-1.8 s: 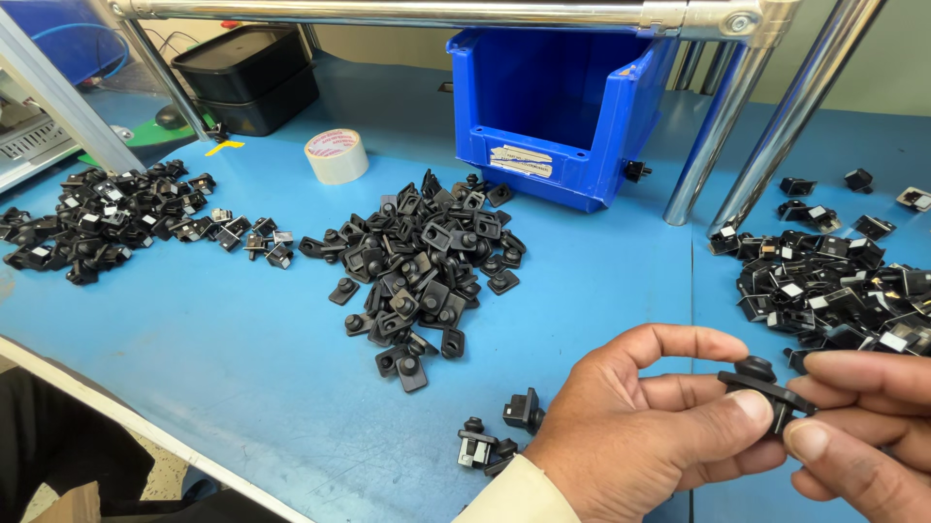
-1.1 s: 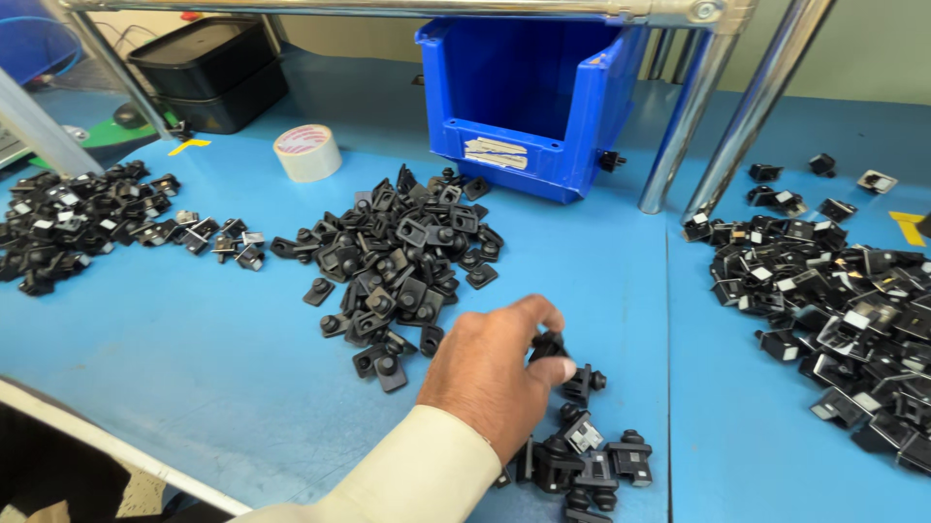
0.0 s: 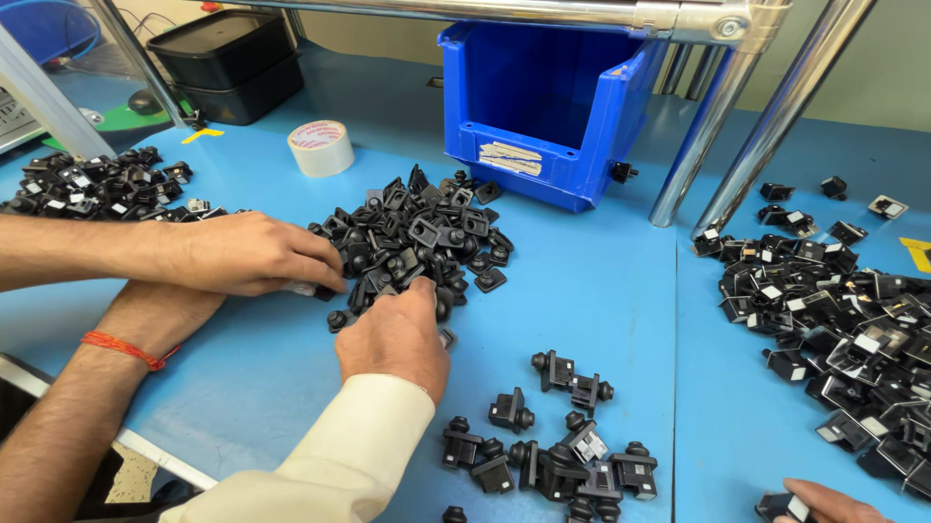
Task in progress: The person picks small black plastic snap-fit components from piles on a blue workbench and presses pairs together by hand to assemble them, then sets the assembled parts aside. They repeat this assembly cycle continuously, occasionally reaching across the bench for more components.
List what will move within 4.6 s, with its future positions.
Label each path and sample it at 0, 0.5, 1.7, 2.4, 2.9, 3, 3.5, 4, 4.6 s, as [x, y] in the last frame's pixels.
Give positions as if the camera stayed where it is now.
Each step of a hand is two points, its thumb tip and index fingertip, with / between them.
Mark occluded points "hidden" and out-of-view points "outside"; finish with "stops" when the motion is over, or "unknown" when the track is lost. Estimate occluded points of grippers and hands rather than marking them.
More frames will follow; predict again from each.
black cap with round knob: [442, 337] [495, 340] [625, 306] [619, 297] [617, 287] [616, 290] [614, 291] [623, 263] [639, 272]
black housing with white label: [783, 508] [681, 390] [642, 299] [633, 295] [626, 295] [624, 291] [624, 286] [635, 268] [651, 275]
left hand: [428, 337]/[424, 310] [480, 332]/[494, 319] [618, 309]/[594, 299] [608, 290]/[599, 293] [613, 286]/[598, 288] [619, 292]/[592, 289] [608, 298]/[591, 305] [624, 281]/[592, 266] [645, 297]/[642, 254]
right hand: [757, 493]/[773, 478] [688, 407]/[696, 381] [639, 308]/[650, 294] [629, 306]/[642, 284] [625, 306]/[631, 283] [625, 297]/[631, 279] [620, 287]/[622, 286] [636, 275]/[642, 263] [656, 280]/[655, 280]

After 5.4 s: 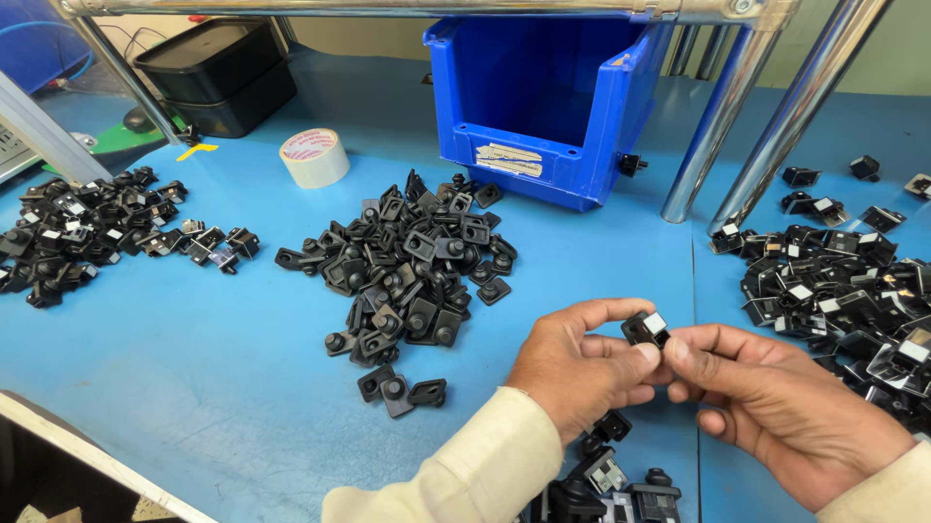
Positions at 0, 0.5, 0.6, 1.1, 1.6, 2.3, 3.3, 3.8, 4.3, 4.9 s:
black cap with round knob: [637, 331] [644, 338] [644, 343] [654, 360] [662, 367] [669, 385] [675, 401] [692, 402] [708, 418] [714, 428]
black housing with white label: [653, 328] [655, 338] [657, 343] [665, 360] [667, 360] [676, 383] [680, 400] [701, 408] [717, 424] [726, 432]
left hand: [655, 351]/[654, 309] [634, 321]/[648, 334] [635, 332]/[641, 336] [653, 351]/[671, 361] [668, 360]/[676, 374] [691, 387]/[679, 386] [695, 404]/[685, 413] [731, 427]/[704, 405] [744, 446]/[719, 424] [744, 470]/[695, 415]
right hand: [686, 349]/[668, 359] [702, 335]/[677, 354] [699, 347]/[676, 357] [705, 351]/[686, 372] [703, 367]/[678, 374] [719, 380]/[691, 396] [742, 395]/[698, 422] [749, 399]/[719, 421] [741, 400]/[724, 418] [758, 423]/[730, 442]

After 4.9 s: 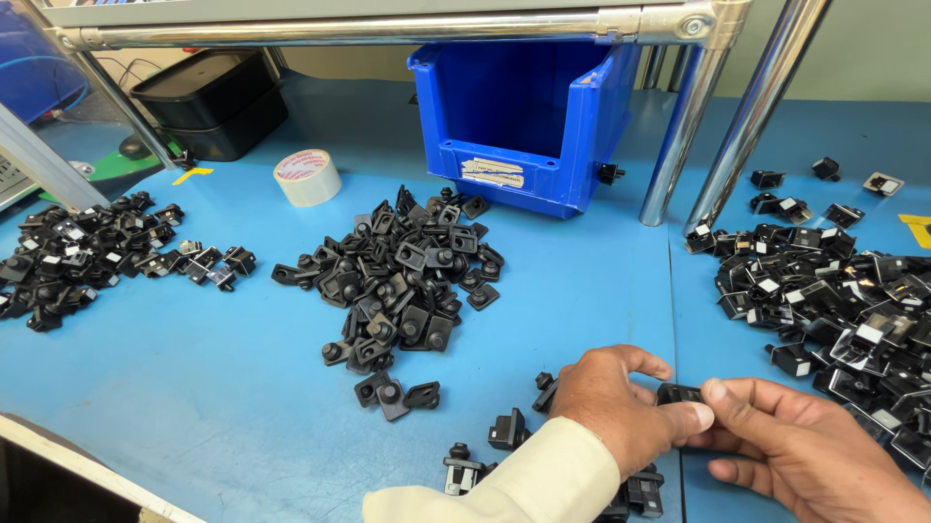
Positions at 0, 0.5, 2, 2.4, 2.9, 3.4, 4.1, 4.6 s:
black cap with round knob: [678, 395] [679, 398] [705, 398] [729, 407] [755, 435] [820, 458] [821, 450] [794, 426]
black housing with white label: [688, 398] [687, 402] [712, 402] [734, 411] [766, 440] [828, 463] [829, 456] [801, 432]
left hand: [698, 423]/[658, 382] [716, 407]/[677, 379] [707, 360]/[723, 406] [733, 374]/[738, 395] [753, 397]/[743, 413] [804, 415]/[797, 433] [836, 430]/[827, 438] [767, 392]/[823, 435]
right hand: [719, 391]/[698, 412] [718, 404]/[707, 419] [724, 407]/[729, 440] [746, 415]/[754, 447] [791, 437]/[783, 451] [834, 486]/[849, 505] [830, 467]/[831, 470] [814, 445]/[819, 468]

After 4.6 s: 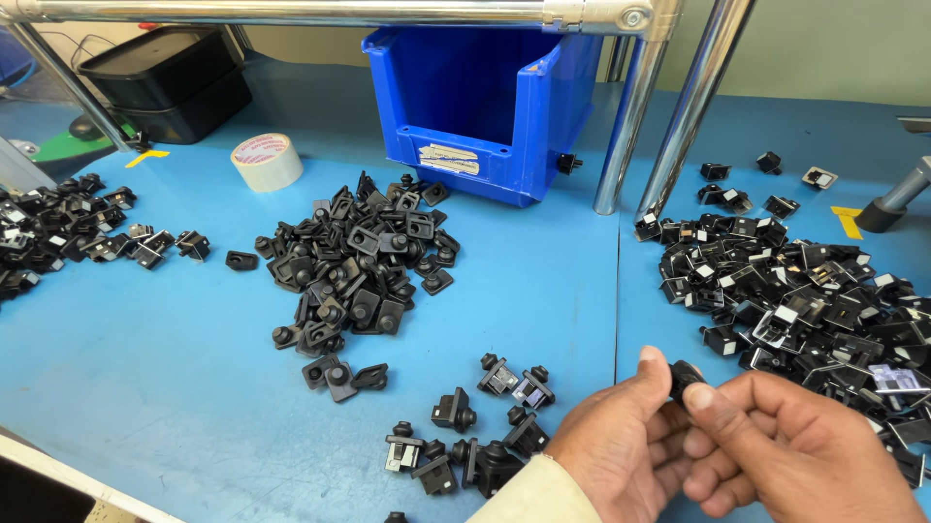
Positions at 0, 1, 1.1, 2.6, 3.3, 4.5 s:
black cap with round knob: [684, 381] [731, 400] [742, 399] [780, 421] [779, 411] [745, 395]
black housing with white label: [689, 386] [731, 409] [744, 409] [785, 424] [792, 421] [769, 409]
left hand: [653, 346]/[699, 384] [709, 372]/[726, 381] [726, 373]/[734, 374] [778, 383]/[763, 397] [833, 443]/[786, 399] [762, 389]/[749, 387]
right hand: [705, 400]/[711, 422] [752, 417]/[749, 416] [762, 421]/[760, 425] [823, 438]/[795, 435] [841, 429]/[823, 420] [806, 428]/[778, 429]

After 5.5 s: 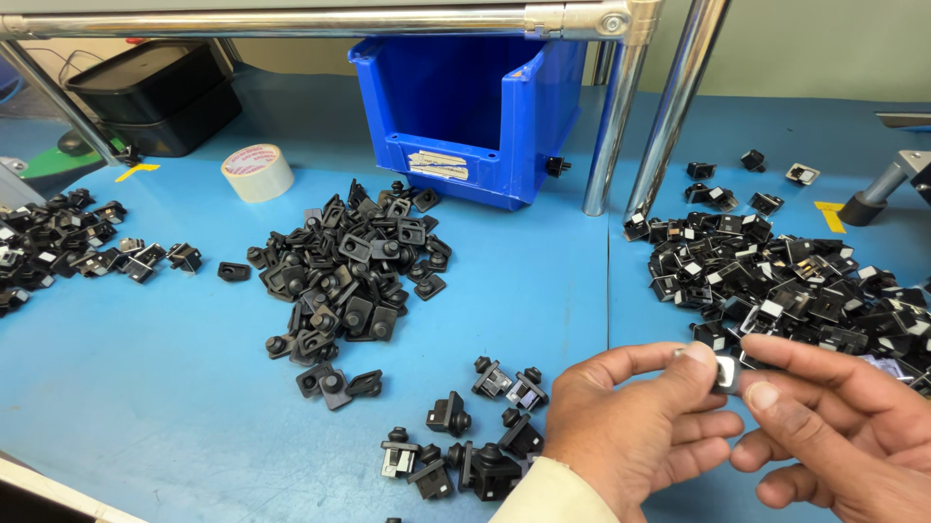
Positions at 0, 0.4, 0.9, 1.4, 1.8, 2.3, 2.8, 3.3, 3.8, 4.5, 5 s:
black cap with round knob: [716, 370] [706, 374] [701, 363] [710, 372] [719, 364] [723, 381] [738, 383] [703, 377] [656, 358] [677, 360] [597, 342]
black housing with white label: [726, 373] [721, 383] [716, 372] [725, 383] [737, 372] [736, 403] [746, 402] [743, 396] [662, 362] [690, 370] [609, 366]
left hand: [702, 354]/[694, 363] [724, 387]/[687, 344] [686, 359]/[687, 339] [696, 381]/[697, 344] [697, 358]/[701, 343] [703, 365]/[693, 349] [722, 364]/[729, 365] [706, 361]/[698, 356] [637, 333]/[638, 345] [691, 373]/[647, 334] [561, 357]/[559, 316]
right hand: [768, 402]/[765, 364] [765, 390]/[752, 386] [799, 349]/[754, 362] [766, 390]/[766, 380] [786, 380]/[776, 366] [758, 396]/[762, 390] [764, 410]/[755, 411] [779, 410]/[789, 418] [767, 422]/[778, 424] [731, 398]/[722, 367] [649, 377]/[655, 350]

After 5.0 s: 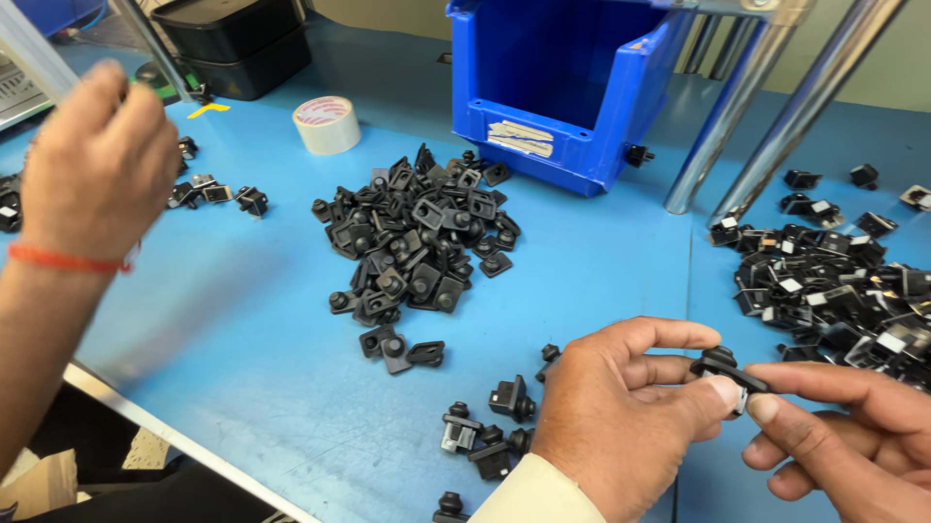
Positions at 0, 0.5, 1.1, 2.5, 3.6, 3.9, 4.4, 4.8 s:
black cap with round knob: [724, 368] [642, 370] [597, 431] stops
black housing with white label: [730, 394] [655, 385] [613, 442] stops
black cap with round knob: [426, 353] [426, 353] [426, 353] hidden [598, 318] [604, 322] [606, 312] [601, 311]
black housing with white label: hidden hidden hidden [736, 402] [617, 303] [619, 300] [614, 292] [607, 288]
left hand: [734, 390]/[716, 339] [597, 377]/[590, 336] [360, 297]/[358, 275] [441, 374]/[421, 347] [579, 308]/[567, 307] [585, 311]/[576, 312] [599, 303]/[574, 308] [578, 292]/[575, 308]
right hand: [770, 413]/[778, 384] [669, 373]/[659, 354] [797, 364]/[787, 347] [729, 417]/[752, 381] [612, 318]/[622, 297] [614, 309]/[623, 288] [612, 305]/[624, 280] [608, 302]/[613, 273]

